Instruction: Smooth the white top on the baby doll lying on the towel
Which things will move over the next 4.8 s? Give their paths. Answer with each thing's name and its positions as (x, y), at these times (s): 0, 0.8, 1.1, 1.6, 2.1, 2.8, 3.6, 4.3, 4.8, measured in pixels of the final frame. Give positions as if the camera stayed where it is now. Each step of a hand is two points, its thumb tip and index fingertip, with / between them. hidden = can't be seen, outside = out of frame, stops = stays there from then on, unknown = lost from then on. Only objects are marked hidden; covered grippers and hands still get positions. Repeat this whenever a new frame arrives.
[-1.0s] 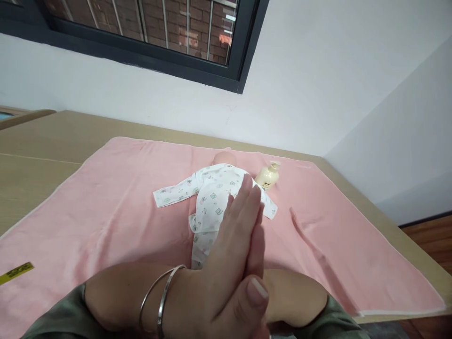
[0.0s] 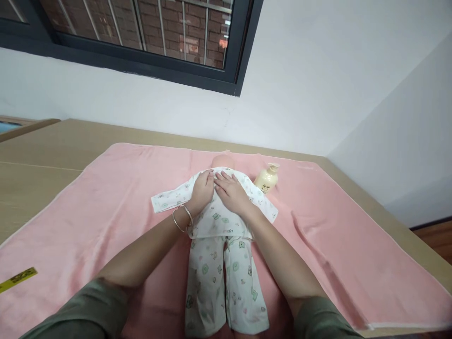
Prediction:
left hand: (212, 172)/(218, 172) (213, 174)/(218, 174) (217, 178)/(218, 171) (216, 179)/(217, 172) (215, 179)/(213, 174) (216, 181)/(215, 181) (220, 188)/(221, 185) (222, 187)/(220, 181) (219, 184)/(216, 184)
right hand: (217, 185)/(211, 177) (221, 187)/(219, 175) (225, 180)/(222, 172) (220, 187)/(215, 179) (225, 185)/(224, 180) (225, 186)/(222, 187) (226, 182)/(226, 173) (230, 180)/(228, 176) (227, 183)/(227, 177)

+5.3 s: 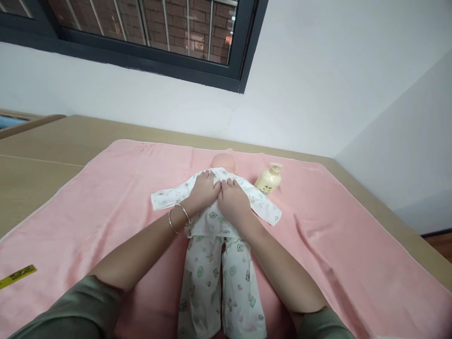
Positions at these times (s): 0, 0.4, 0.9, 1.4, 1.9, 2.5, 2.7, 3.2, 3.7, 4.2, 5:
baby doll in white patterned top: (216, 218) (221, 217) (220, 218) (227, 219) (225, 220) (221, 218) (222, 218) (225, 219) (220, 219) stops
left hand: (218, 180)/(214, 173) (219, 181)/(215, 173) (218, 183)/(217, 182) (222, 189)/(221, 181) (221, 186)/(215, 177) (219, 181)/(211, 171) (219, 181)/(212, 172) (221, 186)/(216, 180) (218, 182)/(213, 183) (217, 181)/(214, 176) (219, 181)/(214, 172)
right hand: (223, 188)/(220, 180) (225, 181)/(225, 171) (226, 184)/(226, 174) (233, 179)/(232, 173) (229, 181)/(230, 174) (226, 183)/(227, 174) (226, 181)/(231, 172) (227, 181)/(230, 173) (225, 183)/(226, 178) (223, 186)/(223, 181) (227, 186)/(225, 185)

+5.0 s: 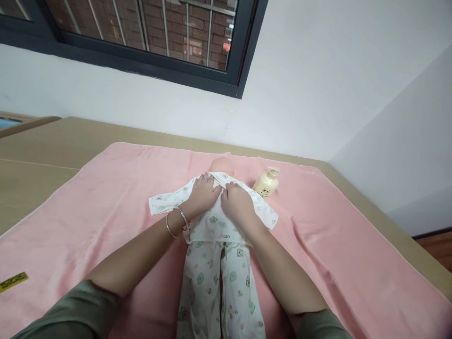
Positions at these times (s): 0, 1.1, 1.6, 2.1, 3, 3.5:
baby doll in white patterned top: (215, 222) (219, 222) (219, 222) (219, 222) (230, 222) (230, 222)
left hand: (217, 185)/(212, 176) (214, 185)/(214, 176) (215, 186)/(214, 177) (215, 186)/(215, 177) (257, 185)/(252, 164) (256, 158)/(263, 161)
right hand: (225, 190)/(223, 189) (223, 186)/(222, 175) (222, 186)/(220, 176) (227, 182)/(226, 170) (260, 170)/(254, 159) (269, 174)/(267, 163)

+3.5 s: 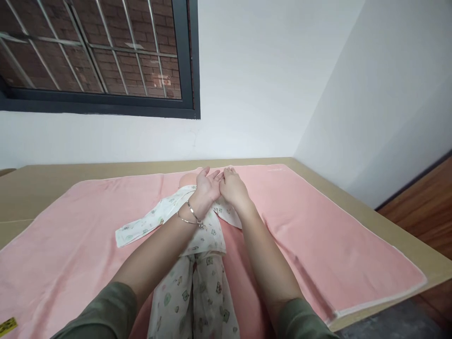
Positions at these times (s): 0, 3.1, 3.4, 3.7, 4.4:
baby doll in white patterned top: (205, 235) (205, 235) (205, 235) (189, 235) (192, 237)
left hand: (211, 167)/(221, 168) (102, 225)/(130, 193) (160, 188)/(166, 175) (167, 191)/(176, 187) (169, 194)/(179, 192)
right hand: (225, 178)/(224, 169) (109, 307)/(130, 224) (173, 229)/(171, 190) (185, 197)/(176, 185) (186, 204)/(183, 194)

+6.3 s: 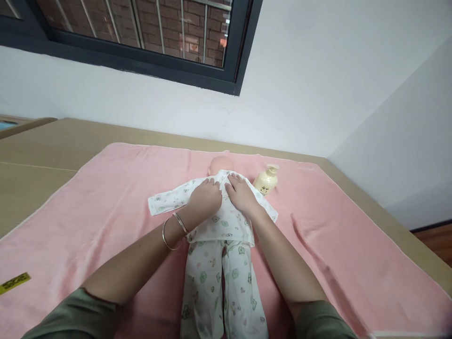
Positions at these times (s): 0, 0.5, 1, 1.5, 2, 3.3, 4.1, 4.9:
left hand: (219, 190)/(221, 192) (218, 184)/(219, 183) (217, 183)/(219, 183) (218, 183)/(216, 177) (218, 182)/(215, 176) (216, 181)/(219, 185) (216, 183)/(217, 183) (216, 183)/(217, 176)
right hand: (227, 182)/(227, 174) (225, 186)/(222, 179) (222, 190)/(222, 181) (224, 183)/(226, 174) (224, 183)/(226, 174) (222, 190)/(224, 180) (222, 191)/(222, 182) (223, 184)/(227, 174)

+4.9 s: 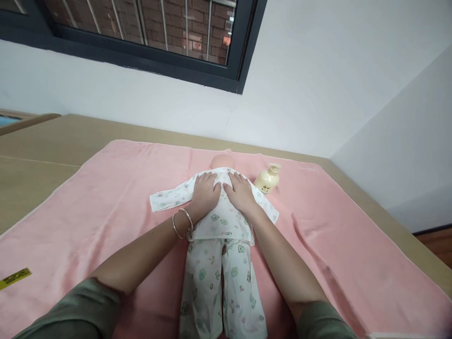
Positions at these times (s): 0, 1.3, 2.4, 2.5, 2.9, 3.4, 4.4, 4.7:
left hand: (217, 182)/(218, 175) (218, 193)/(219, 193) (217, 188)/(219, 184) (218, 191)/(219, 187) (216, 185)/(218, 184) (216, 180)/(220, 174) (217, 179)/(221, 174) (225, 180)/(228, 175)
right hand: (224, 183)/(228, 172) (228, 183)/(226, 175) (226, 189)/(224, 179) (227, 187)/(224, 178) (222, 191)/(222, 180) (227, 182)/(227, 169) (221, 187)/(219, 175) (234, 179)/(231, 163)

